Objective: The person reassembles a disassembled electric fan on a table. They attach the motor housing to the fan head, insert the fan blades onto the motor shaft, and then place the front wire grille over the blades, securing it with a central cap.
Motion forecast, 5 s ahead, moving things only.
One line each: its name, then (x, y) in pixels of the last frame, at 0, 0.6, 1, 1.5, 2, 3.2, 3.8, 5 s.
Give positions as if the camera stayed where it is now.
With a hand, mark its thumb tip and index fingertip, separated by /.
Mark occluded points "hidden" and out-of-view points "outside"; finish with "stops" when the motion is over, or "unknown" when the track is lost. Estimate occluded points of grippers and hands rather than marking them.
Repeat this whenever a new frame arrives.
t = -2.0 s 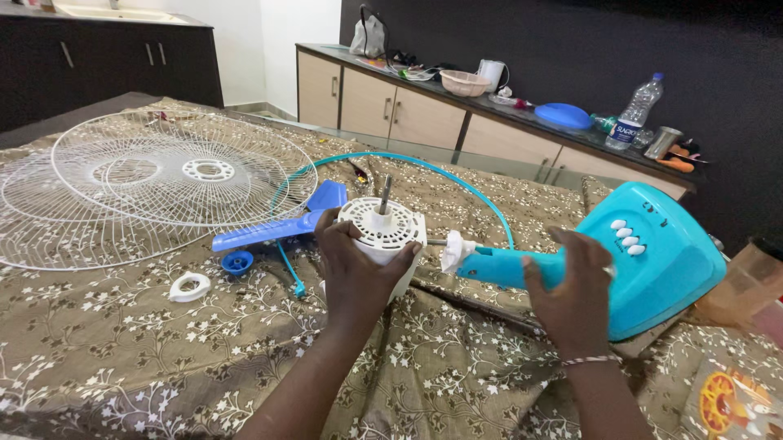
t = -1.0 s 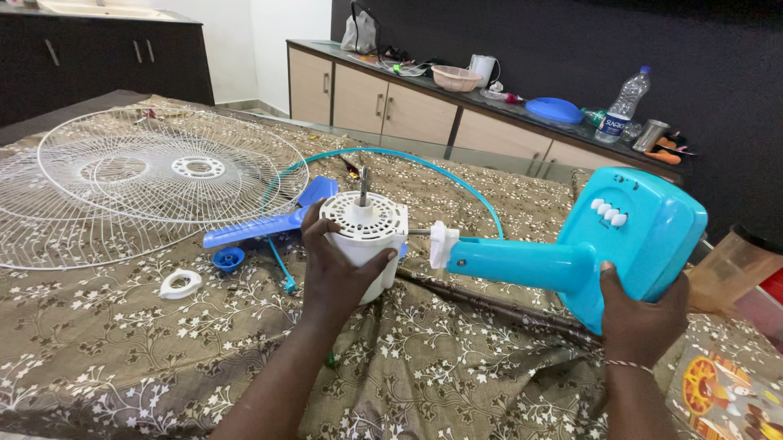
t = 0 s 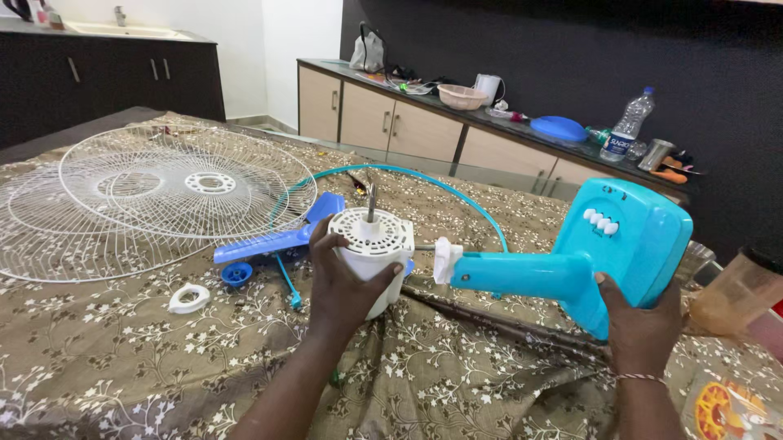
teal fan base with stand: (599, 259) (595, 269) (600, 270) (591, 273) (607, 289) (581, 278) (590, 282) (575, 279)
white fan motor housing: (372, 252) (376, 256) (374, 256) (368, 253) (366, 256) (380, 258) (384, 259) (362, 267)
left hand: (397, 270)/(346, 239) (400, 272)/(348, 241) (399, 274)/(348, 245) (394, 273)/(341, 243) (389, 270)/(335, 243) (403, 279)/(355, 246) (393, 296)/(356, 243) (244, 272)/(236, 241)
right hand: (600, 277)/(646, 267) (599, 277)/(632, 265) (586, 276)/(621, 266) (446, 266)/(450, 245) (459, 266)/(448, 245) (437, 298)/(450, 254) (445, 303)/(463, 252) (376, 318)/(382, 266)

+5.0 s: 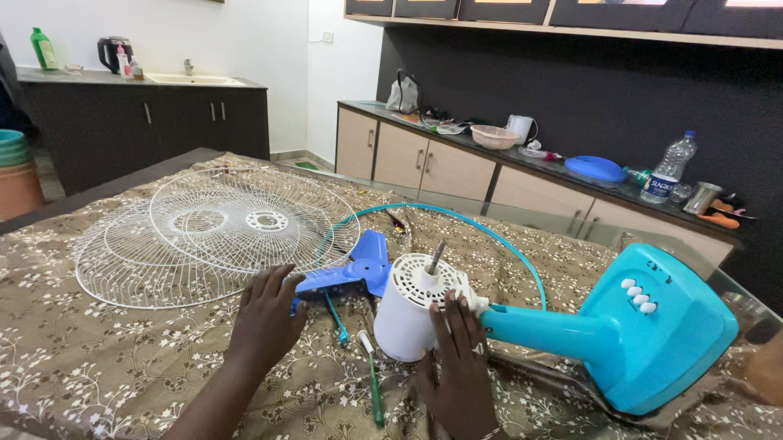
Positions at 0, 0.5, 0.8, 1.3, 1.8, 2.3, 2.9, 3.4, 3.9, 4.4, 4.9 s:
teal fan base with stand: (630, 328) (630, 328) (638, 329) (641, 331) (619, 321) (630, 329) (616, 311) (617, 316) (553, 272) (545, 278) (535, 271)
white fan motor housing: (416, 306) (421, 310) (441, 325) (441, 350) (439, 365) stops
small white oscillation knob pin: (365, 341) (365, 341) (365, 341) (368, 351) (359, 336) (380, 319) (380, 309) (367, 315) (364, 316) (362, 320) (361, 329)
left hand: (303, 305)/(297, 275) (292, 326)/(294, 309) (363, 341)/(368, 317) (366, 351)/(361, 337) (357, 337)/(350, 322) (383, 321)/(378, 324) (387, 311)/(383, 313) (375, 317)/(370, 319) (372, 320)/(367, 324) (371, 322)/(366, 325) (372, 327)/(369, 333)
right hand: (428, 356)/(436, 307) (433, 356)/(452, 313) (445, 354)/(491, 332) (483, 360)/(490, 333) (478, 410)/(489, 364) (535, 439)/(545, 376) (559, 322)/(562, 340) (562, 306)/(561, 304) (524, 282)/(530, 275) (505, 299)/(503, 299) (509, 312)/(493, 313)

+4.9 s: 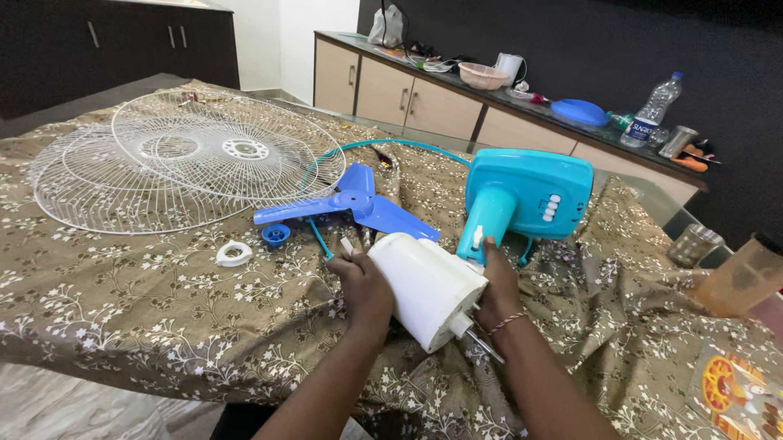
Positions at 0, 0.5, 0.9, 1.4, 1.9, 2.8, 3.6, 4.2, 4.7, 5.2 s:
teal fan base with stand: (519, 199) (496, 185) (498, 181) (501, 193) stops
white fan motor housing: (426, 288) (431, 281) (434, 278) (434, 290) (424, 286) (429, 279) (426, 280) (426, 279) (425, 278) (441, 282)
small white oscillation knob pin: (347, 247) (358, 249) (367, 247) (379, 293) (388, 297) (394, 283) hidden hidden hidden hidden
left hand: (357, 251)/(353, 258) (369, 254)/(364, 261) (371, 253)/(363, 258) (382, 304)/(371, 295) (394, 313)/(384, 297) (406, 292)/(393, 281) (403, 310)/(402, 280) (399, 307)/(402, 283) (401, 295)/(398, 298) (409, 293)/(410, 292)
right hand: (490, 240)/(473, 242) (481, 225)/(460, 231) (484, 227)/(459, 237) (506, 239)/(516, 223) (411, 300)/(446, 246) (415, 294)/(445, 245) (416, 291)/(446, 242) (418, 292)/(448, 241) (424, 282)/(449, 240) (494, 245)/(487, 238)

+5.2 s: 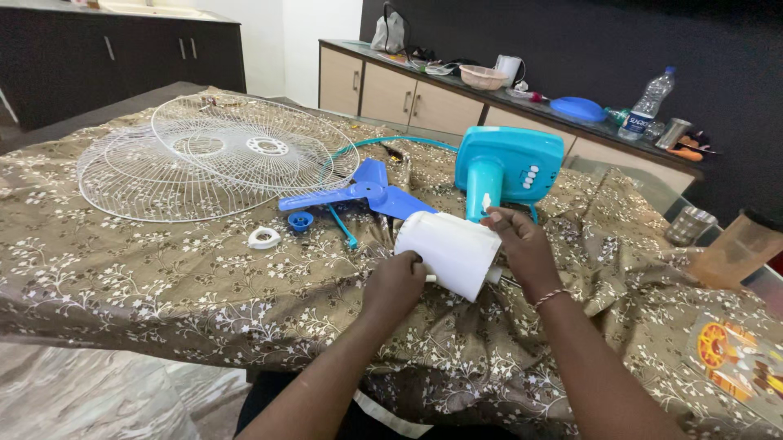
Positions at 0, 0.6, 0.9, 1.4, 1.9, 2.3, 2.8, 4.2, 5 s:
white fan motor housing: (448, 253) (435, 251) (434, 250) (427, 247) (431, 247) stops
small white oscillation knob pin: hidden (419, 271) (424, 271) (418, 273) (410, 266) (391, 254) (408, 257) (412, 252) (419, 257)
left hand: (419, 263)/(420, 264) (409, 261)/(414, 259) (413, 260)/(411, 264) (413, 259)/(411, 255) (400, 255)/(402, 258) (392, 259)/(391, 247) (406, 265)/(402, 256) (410, 255)/(396, 255) (413, 268)/(418, 261)
right hand: (495, 216)/(488, 212) (460, 224)/(461, 214) (446, 230)/(450, 214) (425, 266)/(449, 210) (424, 263)/(450, 221) stops

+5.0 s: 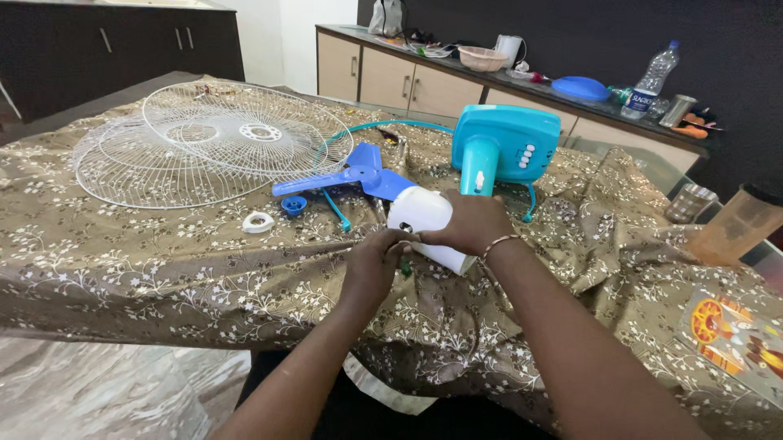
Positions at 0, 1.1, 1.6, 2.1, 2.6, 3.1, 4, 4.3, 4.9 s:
left hand: (405, 247)/(411, 241) (394, 237)/(388, 222) (410, 229)/(402, 230) (397, 243)/(405, 232) (399, 238)/(396, 220) (399, 243)/(401, 230) (398, 248)/(396, 236) (407, 234)/(398, 238) (394, 226)/(398, 260)

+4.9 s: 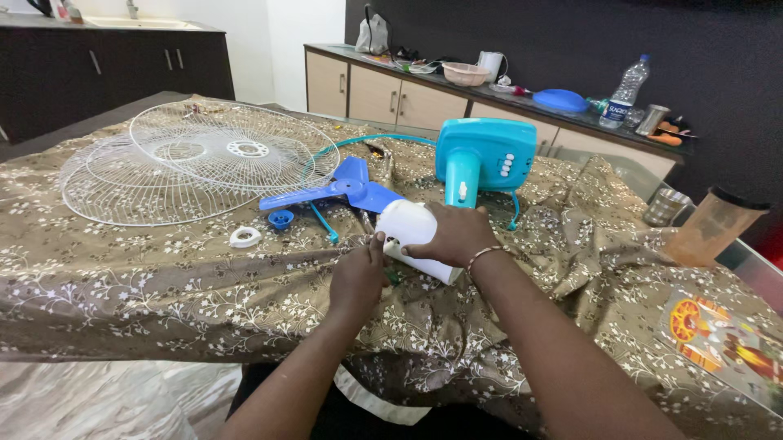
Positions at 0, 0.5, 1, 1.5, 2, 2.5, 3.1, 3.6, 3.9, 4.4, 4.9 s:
left hand: (381, 237)/(386, 270) (386, 249)/(380, 251) (386, 255)/(385, 249) (378, 237)/(378, 269) (385, 250)/(387, 251) (394, 259)/(390, 238) (380, 263)/(386, 245) (382, 250)/(381, 230) (384, 255)/(388, 250) (391, 260)/(392, 247) (384, 260)/(400, 245)

